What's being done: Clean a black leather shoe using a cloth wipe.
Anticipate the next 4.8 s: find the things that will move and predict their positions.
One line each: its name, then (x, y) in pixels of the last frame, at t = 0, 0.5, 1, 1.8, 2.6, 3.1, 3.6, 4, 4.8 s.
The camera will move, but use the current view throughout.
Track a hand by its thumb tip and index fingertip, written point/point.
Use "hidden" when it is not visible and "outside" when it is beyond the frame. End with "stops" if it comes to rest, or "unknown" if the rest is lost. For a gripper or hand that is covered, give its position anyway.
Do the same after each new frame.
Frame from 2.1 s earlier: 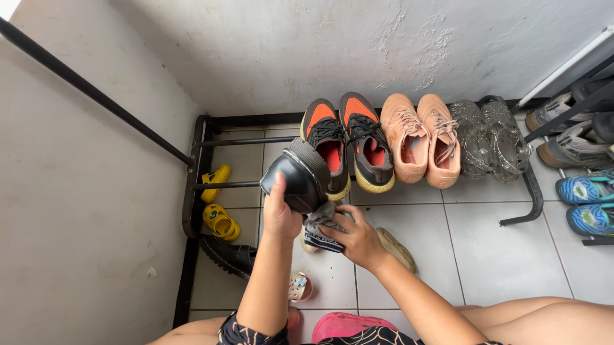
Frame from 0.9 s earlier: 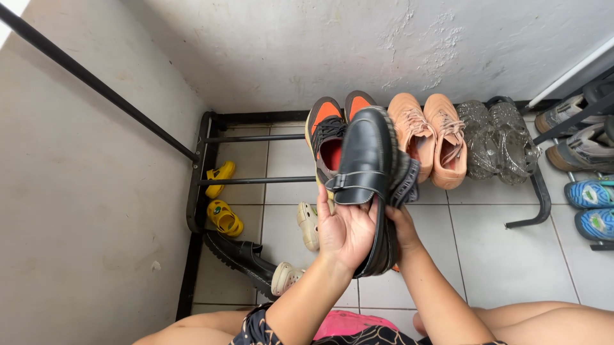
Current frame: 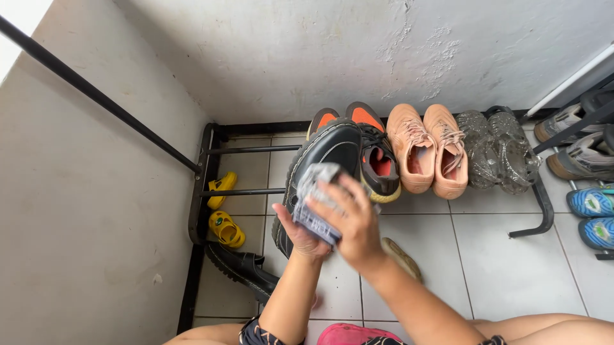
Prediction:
black leather buckle loafer: (315, 177) (326, 187) (319, 206) (311, 183) (322, 198) (324, 189) (325, 187) (325, 193) (329, 192)
gray cloth with navy lettered band: (319, 199) (405, 134) (326, 197) (340, 182) (336, 221) (329, 214) (322, 224) (353, 166) (355, 145)
left hand: (274, 205)/(321, 175) (329, 218)/(341, 192) (357, 260)/(367, 222) (248, 190)/(305, 162) (280, 185)/(327, 174) (282, 186)/(328, 179) (276, 182)/(325, 189) (281, 181)/(333, 166) (271, 188)/(325, 170)
right hand: (327, 211)/(313, 195) (403, 160)/(397, 139) (329, 217)/(315, 204) (341, 199)/(341, 173) (343, 237)/(333, 220) (343, 221)/(330, 209) (338, 228)/(322, 217) (362, 183)/(349, 169) (365, 166)/(364, 135)

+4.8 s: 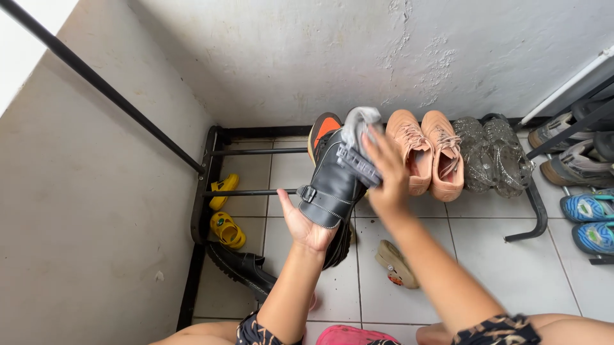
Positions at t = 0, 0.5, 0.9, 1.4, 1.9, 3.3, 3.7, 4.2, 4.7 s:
black leather buckle loafer: (333, 192) (323, 178) (310, 207) (317, 198) (318, 186) (343, 205) (348, 169) (365, 183) (338, 206)
gray cloth with navy lettered band: (360, 146) (350, 195) (332, 161) (356, 144) (397, 147) (361, 171) (337, 203) (346, 211) (386, 182)
left hand: (276, 187)/(329, 170) (271, 183)/(320, 161) (281, 198)/(333, 169) (292, 208)/(338, 175) (269, 188)/(321, 162) (301, 187)/(349, 173) (291, 182)/(331, 171) (313, 184)/(350, 181) (324, 183)/(369, 180)
right hand: (369, 166)/(369, 136) (352, 194)/(352, 180) (345, 171)/(330, 156) (369, 160)/(356, 140) (404, 160)/(406, 135) (371, 174)/(367, 157) (377, 222)/(365, 176) (377, 218)/(370, 210) (422, 144)/(412, 134)

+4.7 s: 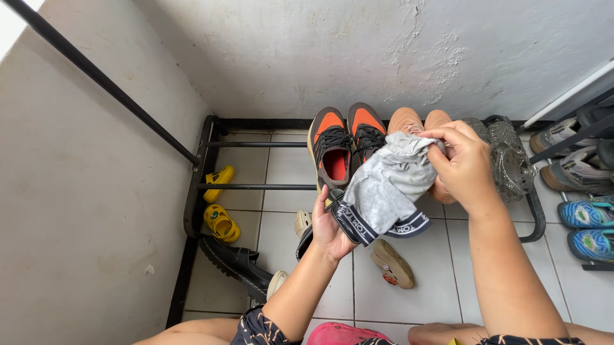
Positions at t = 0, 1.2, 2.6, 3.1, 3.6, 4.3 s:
black leather buckle loafer: (338, 209) (347, 199) (342, 211) stops
gray cloth with navy lettered band: (389, 187) (352, 183) (355, 210) (353, 216) (362, 200) (370, 185)
left hand: (324, 185)/(370, 183) (341, 201)/(352, 192) (339, 198)/(356, 192) (317, 192)/(351, 188) (321, 189)/(358, 183) (312, 189)/(359, 186)
right hand: (427, 149)/(418, 138) (361, 226)/(357, 217) (353, 249)/(342, 202) (357, 247)/(342, 212) (374, 199)/(372, 169) (361, 201)/(361, 180)

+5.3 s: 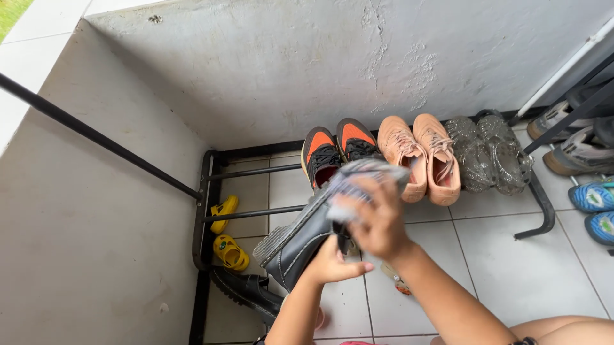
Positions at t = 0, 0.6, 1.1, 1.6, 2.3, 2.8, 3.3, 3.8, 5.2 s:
black leather buckle loafer: (312, 230) (333, 242) (342, 222) (322, 205) (317, 206) (317, 222) (329, 229) (325, 227) (339, 222)
gray cloth with navy lettered band: (363, 190) (406, 195) (384, 182) (338, 216) (341, 283) (345, 245) (389, 196) (328, 248) (397, 166)
left hand: (365, 273)/(362, 234) (370, 284)/(369, 237) (289, 224)/(343, 202) (267, 214)/(316, 196) (261, 216)/(306, 190) (277, 228)/(322, 203) (381, 277)/(373, 227) (379, 261)/(379, 236) (307, 230)/(355, 207)
right hand: (353, 210)/(346, 190) (400, 209)/(403, 193) (372, 198)/(380, 181) (337, 232)/(332, 215) (353, 296)/(337, 283) (348, 264)/(334, 252) (385, 216)/(375, 200) (327, 290)/(317, 282) (393, 184)/(384, 167)

